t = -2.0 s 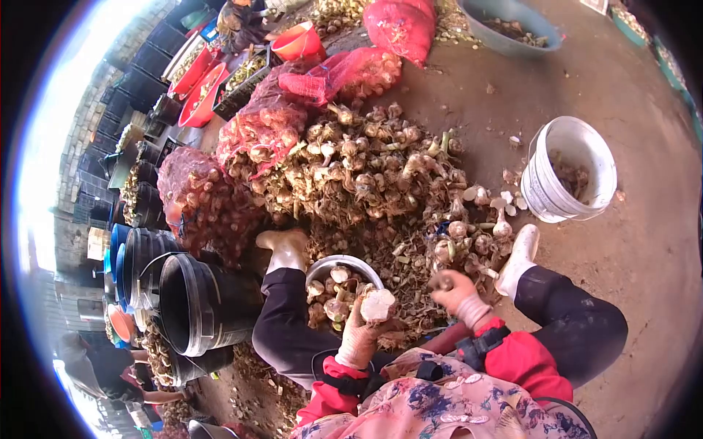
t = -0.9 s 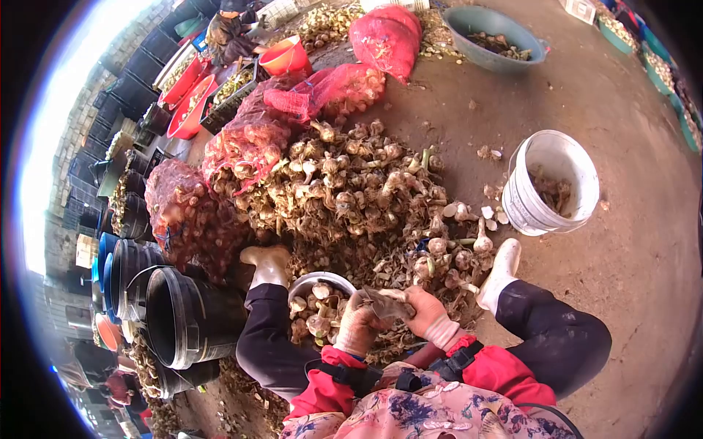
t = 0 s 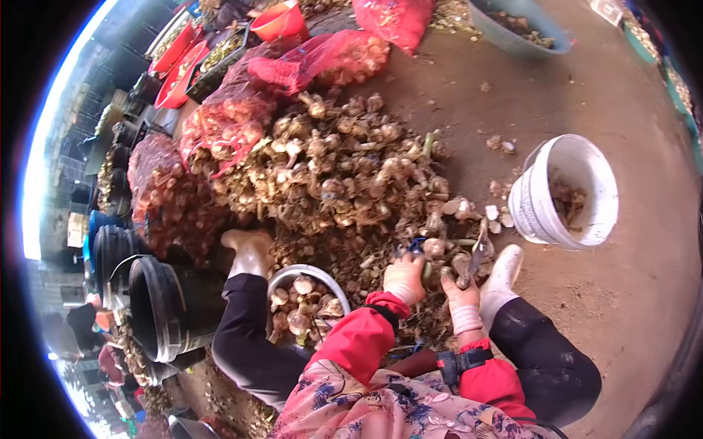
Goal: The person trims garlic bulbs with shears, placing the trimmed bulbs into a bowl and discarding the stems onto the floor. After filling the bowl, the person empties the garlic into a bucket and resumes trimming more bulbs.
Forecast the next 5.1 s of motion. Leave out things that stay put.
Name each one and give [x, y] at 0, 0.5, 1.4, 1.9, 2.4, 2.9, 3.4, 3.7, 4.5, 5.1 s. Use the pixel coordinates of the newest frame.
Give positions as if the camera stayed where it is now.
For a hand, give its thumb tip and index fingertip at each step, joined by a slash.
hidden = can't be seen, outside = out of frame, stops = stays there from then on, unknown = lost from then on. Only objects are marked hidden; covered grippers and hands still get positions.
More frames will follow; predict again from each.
metal garlic trimming blade: [478, 255] [433, 272] [384, 313] [353, 336] [477, 266] [464, 264] [354, 338] [363, 342] [516, 277] [387, 311]
garlic bulb: [411, 261] [369, 305] [345, 368] [331, 336] [301, 307] hidden hidden hidden hidden hidden
garlic bulb: hidden hidden hidden hidden [408, 261] [403, 261] [357, 319] [340, 335] hidden hidden
garlic bulb: [434, 247] [434, 247] [434, 247] [434, 247] [434, 247] [434, 247] [434, 247] [434, 247] [434, 247] [352, 327]
left hand: [420, 283]/[421, 258] [390, 324]/[364, 276] [375, 376]/[334, 336] [328, 342]/[336, 317] [324, 314]/[309, 294] [408, 267]/[401, 250] [354, 338]/[349, 298] [350, 353]/[338, 309] [425, 257]/[443, 242] [368, 343]/[351, 298]
right hand: [442, 277]/[452, 268] [402, 309]/[402, 297] [439, 285]/[439, 281] [372, 337]/[373, 324] [441, 287]/[447, 283] [427, 284]/[432, 279] [382, 339]/[376, 328] [390, 341]/[386, 329] [467, 282]/[474, 277] [395, 328]/[397, 314]

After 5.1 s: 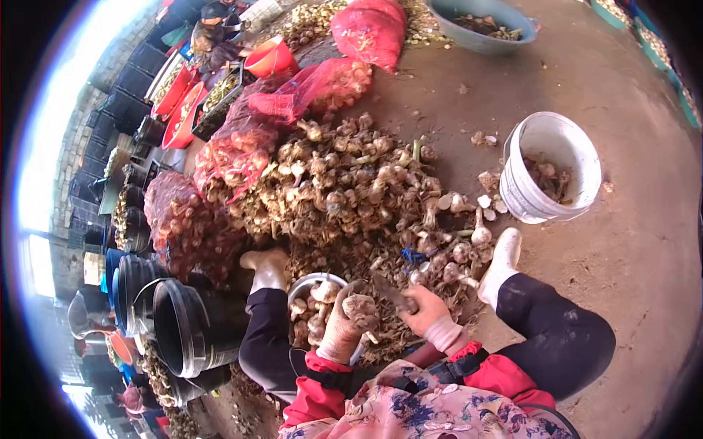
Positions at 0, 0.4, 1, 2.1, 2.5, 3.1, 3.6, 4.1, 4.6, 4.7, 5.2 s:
metal garlic trimming blade: [391, 294] [360, 341] hidden [480, 244] [466, 241] [362, 329] [418, 289] [439, 272] [458, 255] [460, 249] [410, 278]
garlic bulb: [360, 309] [362, 328] [357, 357] hidden hidden hidden hidden hidden hidden hidden hidden
garlic bulb: hidden [416, 282] [416, 282] [417, 271] [388, 281] [357, 315] [334, 319] [337, 323] hidden hidden hidden
garlic bulb: hidden hidden hidden hidden hidden hidden hidden hidden hidden [420, 241] [381, 276]
left hand: [374, 320]/[357, 284] [378, 341]/[360, 314] [381, 373]/[360, 337] [416, 285]/[428, 274] [390, 284]/[397, 271] [381, 331]/[355, 299] [359, 331]/[335, 302] [330, 333]/[336, 312] [402, 236]/[398, 238] [423, 230]/[404, 235] [384, 294]/[374, 257]
right hand: [400, 309]/[401, 296] [393, 338]/[384, 326] [449, 297]/[447, 299] [443, 266]/[447, 261] [424, 270]/[427, 260] [388, 327]/[382, 315] [414, 295]/[417, 289] [395, 322]/[394, 314] [430, 274]/[434, 269] [428, 269]/[433, 263] [409, 292]/[408, 281]

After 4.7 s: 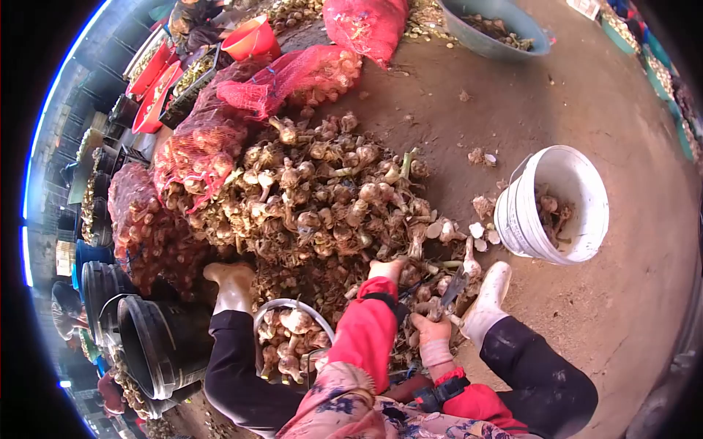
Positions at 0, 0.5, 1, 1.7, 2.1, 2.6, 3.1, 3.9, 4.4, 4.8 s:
metal garlic trimming blade: [450, 293] [393, 325] [351, 382] [386, 357] [427, 323] [465, 286] [434, 285] [350, 377] [378, 363] [424, 365]
garlic bulb: [402, 270] [361, 323] [347, 379] [309, 378] [306, 401] hidden hidden hidden hidden hidden
long-stemmed garlic bulb: hidden [408, 279] [408, 279] [408, 279] [408, 279] [408, 275] [389, 311] [347, 375] [299, 365] [316, 377]
left hand: [407, 260]/[384, 261] [364, 343]/[353, 299] [345, 377]/[343, 358] [307, 395]/[298, 356] [310, 423]/[302, 378] [415, 278]/[398, 266] [399, 337]/[388, 295] [370, 392]/[343, 357] [311, 374]/[305, 362] [319, 386]/[315, 362]
right hand: [412, 313]/[418, 306] [391, 340]/[391, 328] [379, 376]/[371, 365] [376, 367]/[379, 358] [398, 352]/[396, 344] [429, 308]/[437, 302] [402, 315]/[404, 303] [381, 376]/[373, 366] [371, 371]/[372, 358] [373, 366]/[367, 358]

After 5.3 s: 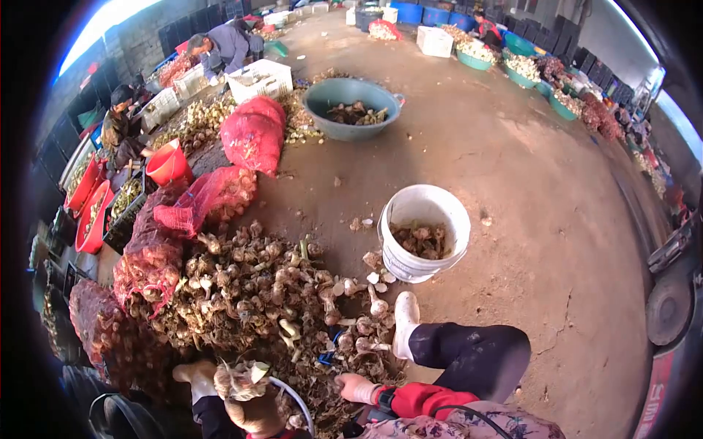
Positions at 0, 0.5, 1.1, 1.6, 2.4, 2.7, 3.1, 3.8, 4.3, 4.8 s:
metal garlic trimming blade: [395, 342] [442, 308] [425, 300] [308, 390] [328, 384] [312, 385] [295, 384] [272, 314] hidden hidden
round metal bowl: [275, 415] [275, 415] [275, 415] [275, 415] [275, 415] [275, 415] [271, 415] [270, 380] hidden hidden
garlic bulb: [379, 307] [379, 307] [374, 308] [305, 374] [272, 393] [269, 401] hidden hidden hidden hidden
left hand: [229, 401]/[222, 372] [313, 371]/[298, 355] [373, 315]/[377, 302] [323, 384]/[294, 366] [285, 397]/[276, 386] [274, 406]/[264, 385] [269, 419]/[243, 407] [223, 391]/[235, 398] unknown
right hand: [338, 390]/[338, 389] [388, 329]/[394, 322] [378, 320]/[384, 313] [333, 388]/[327, 380] [325, 391]/[322, 384] [319, 395]/[312, 391] [302, 410]/[305, 402] [282, 354]/[277, 344] unknown

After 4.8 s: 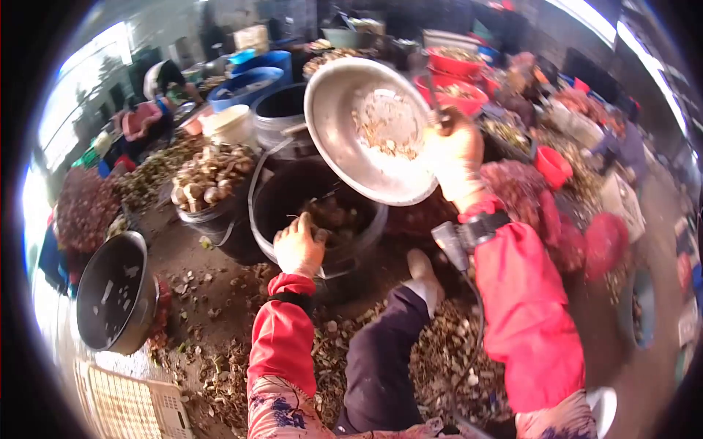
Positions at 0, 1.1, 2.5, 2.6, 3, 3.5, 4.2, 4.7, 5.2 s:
metal garlic trimming blade: [433, 97] [562, 431] [507, 434] [504, 430] [518, 422] [502, 422] [499, 430] [511, 422] [522, 414]
round metal bowl: [373, 132] [453, 372] stops
garlic bulb: hidden hidden [497, 409] [493, 407] [481, 399] [478, 394] [471, 399] [475, 422] [487, 385]
left hand: [322, 233]/[306, 217] [529, 397]/[523, 395] outside/[544, 421] outside/[536, 417] [521, 436]/[535, 403] [523, 427]/[529, 396] [518, 431]/[523, 405] outside/[539, 422] [542, 413]/[542, 400]
right hand: [429, 127]/[434, 120] [549, 424]/[547, 422] outside/[518, 438] outside/[515, 434] [515, 420]/[517, 420] [509, 433]/[514, 424] [509, 434]/[514, 425] [515, 430]/[515, 427] [518, 421]/[527, 416]

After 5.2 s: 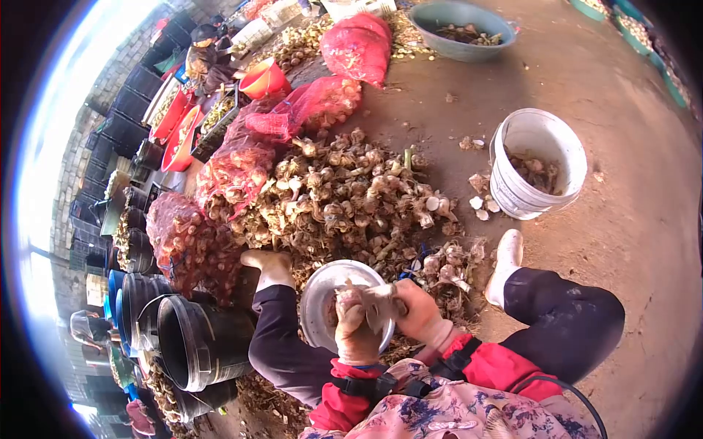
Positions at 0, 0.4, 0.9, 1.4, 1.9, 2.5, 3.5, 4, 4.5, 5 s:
metal garlic trimming blade: [380, 305] [480, 253] [496, 237] [441, 248] [389, 318] [394, 296] [381, 326] [394, 298] [531, 228] [538, 223]
garlic bulb: [350, 301] [347, 302] [335, 293] stops
garlic bulb: hidden hidden [442, 243] [408, 271] [403, 299] [359, 298] [385, 310] [357, 296] [373, 279] [382, 268]
left hand: [357, 310]/[357, 288] [368, 302]/[351, 280] [438, 262]/[437, 247] [418, 295]/[397, 268] [406, 304]/[389, 291] [379, 308]/[357, 286] [406, 321]/[381, 299] [370, 302]/[363, 288] [385, 291]/[371, 271] [457, 258]/[447, 237]
right hand: [386, 314]/[391, 298] [452, 278]/[458, 272] [457, 254]/[462, 247] [428, 283]/[427, 275] [420, 317]/[414, 305] [407, 308]/[404, 295] [409, 318]/[403, 310] [402, 316]/[399, 303] [482, 255]/[487, 247] [485, 240]/[491, 234]

